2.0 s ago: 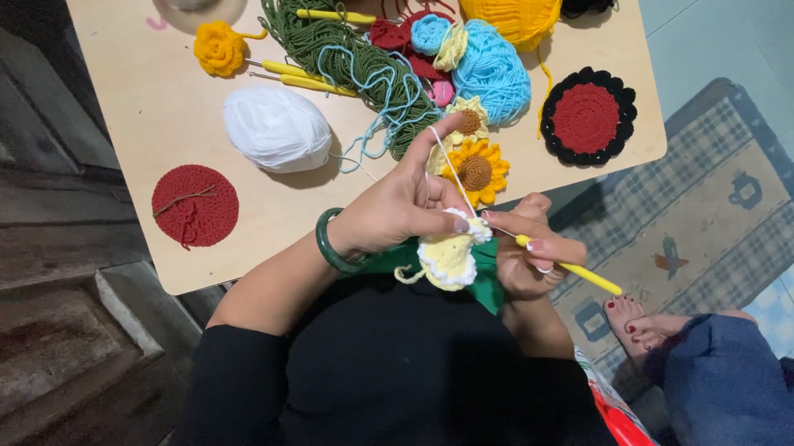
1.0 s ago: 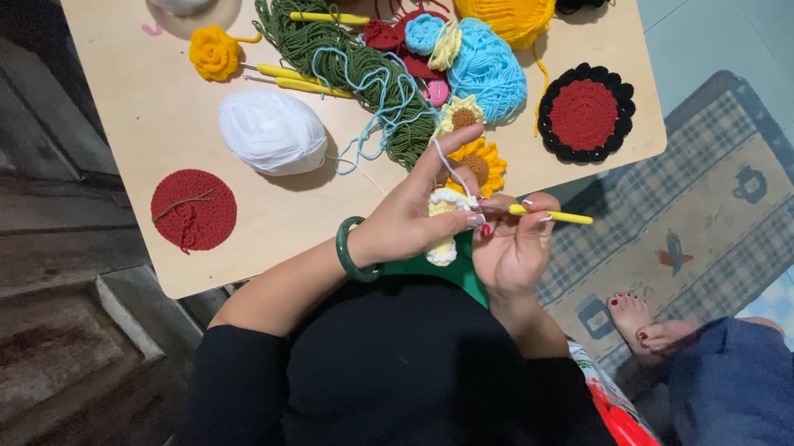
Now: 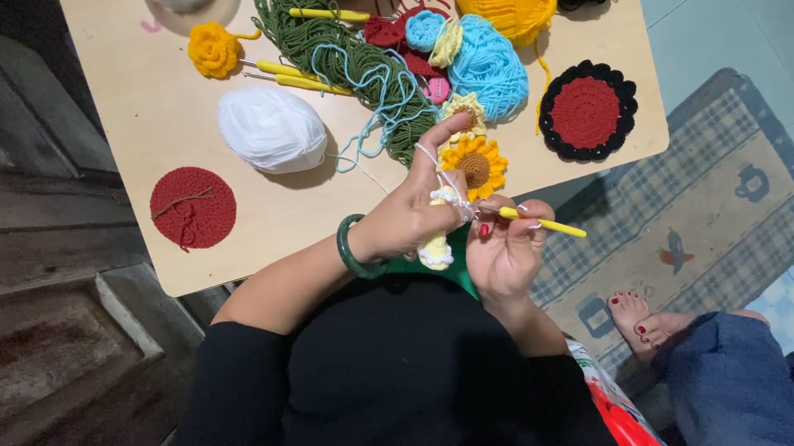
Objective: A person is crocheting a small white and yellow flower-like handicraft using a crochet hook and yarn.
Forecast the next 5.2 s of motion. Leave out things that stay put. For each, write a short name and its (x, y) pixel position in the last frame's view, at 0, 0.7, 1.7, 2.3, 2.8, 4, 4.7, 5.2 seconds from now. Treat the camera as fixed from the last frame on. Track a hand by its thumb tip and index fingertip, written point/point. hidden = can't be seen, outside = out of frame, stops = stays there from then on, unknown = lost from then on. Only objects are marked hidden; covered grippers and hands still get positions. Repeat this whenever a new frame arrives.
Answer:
yellow-handled crochet hook: (531, 219) (530, 217) (545, 241) (545, 243) (539, 226) (529, 215) (540, 224) (488, 262)
white and pale yellow crochet flower piece: (439, 230) (438, 236) (429, 251) (427, 249) (438, 247) (456, 253) (458, 242) (462, 231)
left hand: (467, 216)/(467, 119) (471, 235)/(481, 139) (457, 258)/(500, 172) (455, 254)/(498, 174) (471, 246)/(503, 161) (437, 219)/(454, 189) (449, 228)/(478, 186) (484, 236)/(494, 176)
right hand: (535, 221)/(524, 213) (537, 220)/(524, 213) (545, 251)/(530, 248) (544, 253)/(529, 248) (544, 231)/(528, 228) (537, 218)/(519, 216) (540, 227)/(522, 223) (462, 246)/(468, 254)

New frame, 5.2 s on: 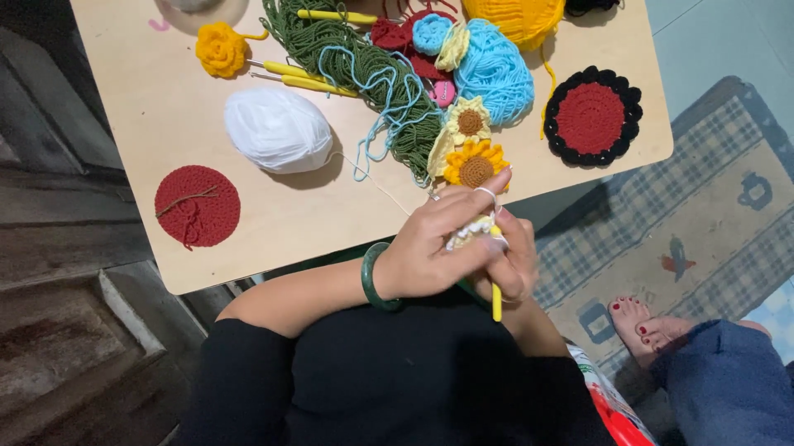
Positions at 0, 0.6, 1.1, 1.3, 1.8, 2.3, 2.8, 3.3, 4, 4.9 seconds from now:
yellow-handled crochet hook: (496, 264) (538, 251) (553, 242) (554, 232) (514, 262) (548, 246) (533, 257) (537, 252) (554, 243) (545, 224)
white and pale yellow crochet flower piece: (471, 233) (458, 252) (442, 250) (445, 251) (467, 259) (444, 256) (458, 257) (450, 262) (439, 261) (480, 235)
left hand: (494, 238)/(506, 178) (487, 234)/(491, 164) (473, 230)/(492, 171) (473, 228)/(498, 178) (491, 235)/(504, 176) (487, 231)/(502, 168) (483, 232)/(502, 169) (480, 244)/(504, 178) (470, 240)/(511, 186) (483, 217)/(500, 175)
right hand: (470, 248)/(476, 255) (524, 253)/(521, 250) (554, 246)/(548, 242) (561, 238)/(550, 232) (487, 272)/(495, 263) (542, 247)/(539, 246) (516, 253)/(515, 254) (526, 252)/(525, 251) (561, 249)/(553, 246) (541, 222)/(536, 216)

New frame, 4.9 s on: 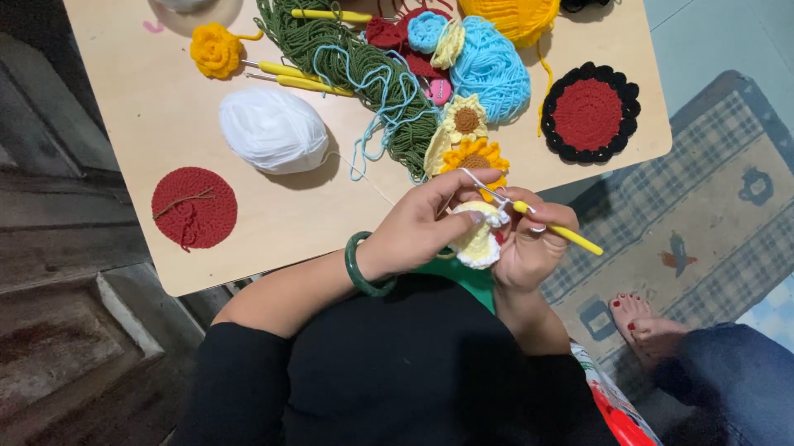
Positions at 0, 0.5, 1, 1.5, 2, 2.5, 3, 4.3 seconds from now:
yellow-handled crochet hook: (543, 223) (541, 220) (548, 207) (529, 210) (531, 197) (531, 218) (533, 215) (539, 230)
white and pale yellow crochet flower piece: (478, 234) (477, 232) (484, 232) (473, 251) (475, 236) (466, 240) (467, 236) (447, 223)
left hand: (481, 216)/(498, 174) (471, 216)/(484, 187) (471, 221)/(483, 169) (461, 210)/(468, 171) (450, 203)/(456, 205) (469, 208)/(475, 191) (468, 218)/(473, 194) (453, 206)/(457, 191)
right hand: (539, 221)/(534, 215) (537, 222)/(530, 215) (551, 212)/(541, 205) (533, 214)/(522, 210) (534, 200)/(524, 196) (516, 220)/(511, 212) (519, 216)/(513, 207) (525, 233)/(509, 224)

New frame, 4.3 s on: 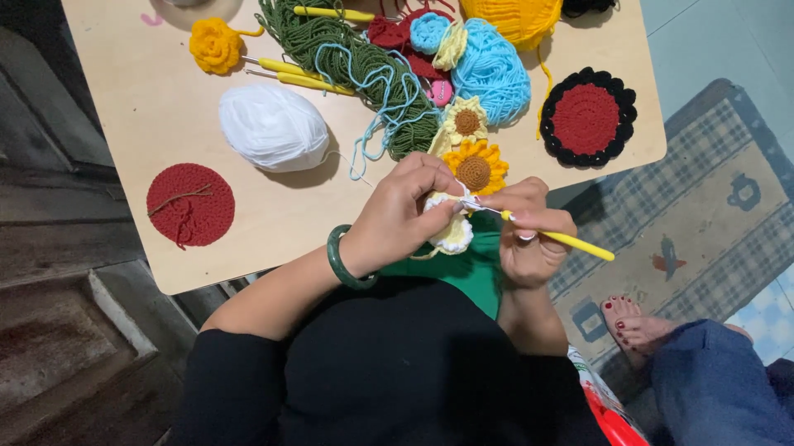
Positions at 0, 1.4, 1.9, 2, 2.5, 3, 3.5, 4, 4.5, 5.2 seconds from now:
yellow-handled crochet hook: (541, 230) (516, 258) (507, 266) (510, 268) (523, 258) (554, 260) (556, 224) (538, 232) (532, 260) (529, 263)
white and pale yellow crochet flower piece: (449, 223) (460, 235) (455, 238) (465, 242) (477, 249) (457, 245) (459, 240) (457, 232) stops
left hand: (455, 206)/(459, 191) (466, 209)/(478, 165) (468, 217)/(478, 173) (474, 223)/(482, 173) (485, 230)/(485, 174) (474, 224)/(478, 169) (491, 236)/(497, 176) (486, 211)/(494, 162) (485, 227)/(492, 166) (487, 221)/(494, 162)
right hand: (528, 234)/(511, 224) (487, 261)/(489, 242) (481, 273)/(487, 255) (485, 276)/(493, 257) (512, 279)/(508, 262) (548, 275)/(531, 252) (564, 230)/(544, 218) (535, 236)/(527, 228) (508, 264)/(498, 249) (510, 259)/(501, 247)

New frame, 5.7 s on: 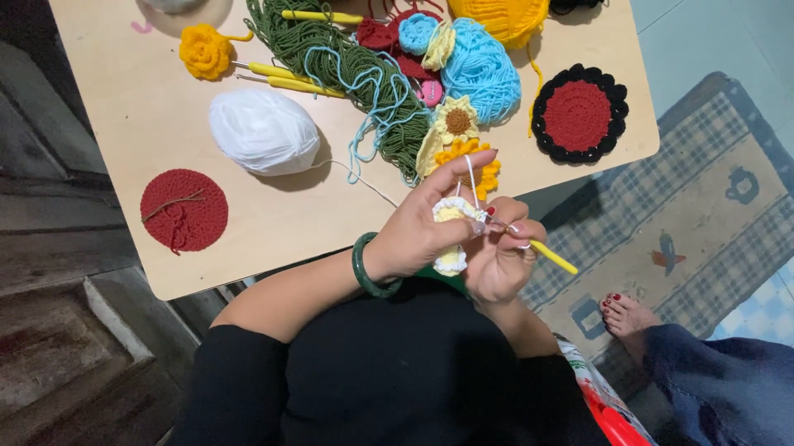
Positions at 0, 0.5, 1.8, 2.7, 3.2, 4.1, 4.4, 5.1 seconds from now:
yellow-handled crochet hook: (531, 242) (532, 230) (546, 252) (536, 235) (517, 272) (523, 256) (535, 251) (541, 248)
white and pale yellow crochet flower piece: (452, 234) (449, 237) (433, 240) (457, 233) (456, 229) (462, 252) (452, 252) (437, 259)
left hand: (481, 228)/(489, 153) (476, 235)/(491, 158) (445, 247)/(498, 199) (484, 233)/(504, 163) (471, 237)/(490, 168) (483, 232)/(483, 158) (476, 234)/(475, 152) (466, 243)/(480, 160)
right hand: (524, 238)/(511, 236) (534, 230)/(519, 227) (520, 257)/(499, 251) (518, 231)/(511, 226) (494, 264)/(508, 259) (512, 257)/(510, 256) (526, 251)/(523, 248) (542, 248)/(532, 248)

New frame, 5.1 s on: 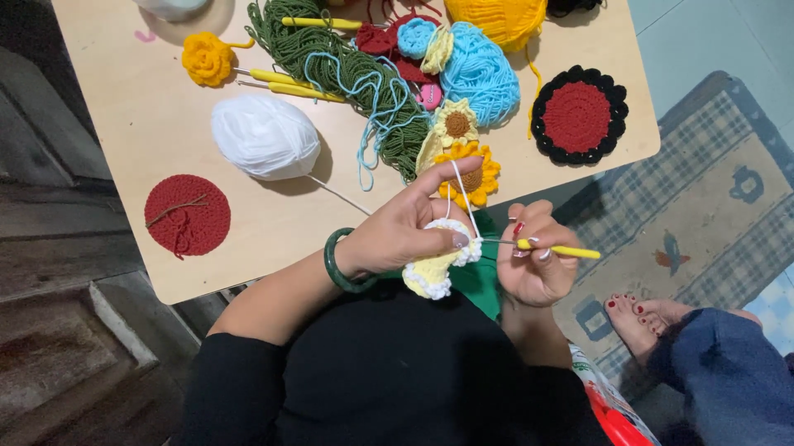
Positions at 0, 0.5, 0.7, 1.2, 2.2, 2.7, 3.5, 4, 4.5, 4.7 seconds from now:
yellow-handled crochet hook: (541, 248) (524, 261) (504, 265) (534, 255) (504, 262) (536, 253) (521, 250) (529, 236) (522, 232) (521, 230)
white and pale yellow crochet flower piece: (437, 260) (453, 252) (462, 260) (449, 262) (459, 260) (439, 263) (446, 259) (468, 244) stops
left hand: (465, 243)/(478, 161) (474, 239)/(477, 154) (487, 247)/(487, 159) (480, 242)/(477, 150) (482, 244)/(490, 161) (473, 240)/(482, 147) (473, 239)/(483, 154) (469, 212)/(475, 159) (474, 224)/(476, 150) (466, 223)/(470, 153)
right hand: (542, 248)/(532, 248) (510, 257)/(502, 251) (484, 258)/(493, 263) (524, 260)/(522, 255) (483, 254)/(490, 259) (527, 257)/(524, 251) (505, 252)/(507, 244) (508, 234)/(508, 230) (495, 226)/(497, 227) (492, 222)/(496, 225)

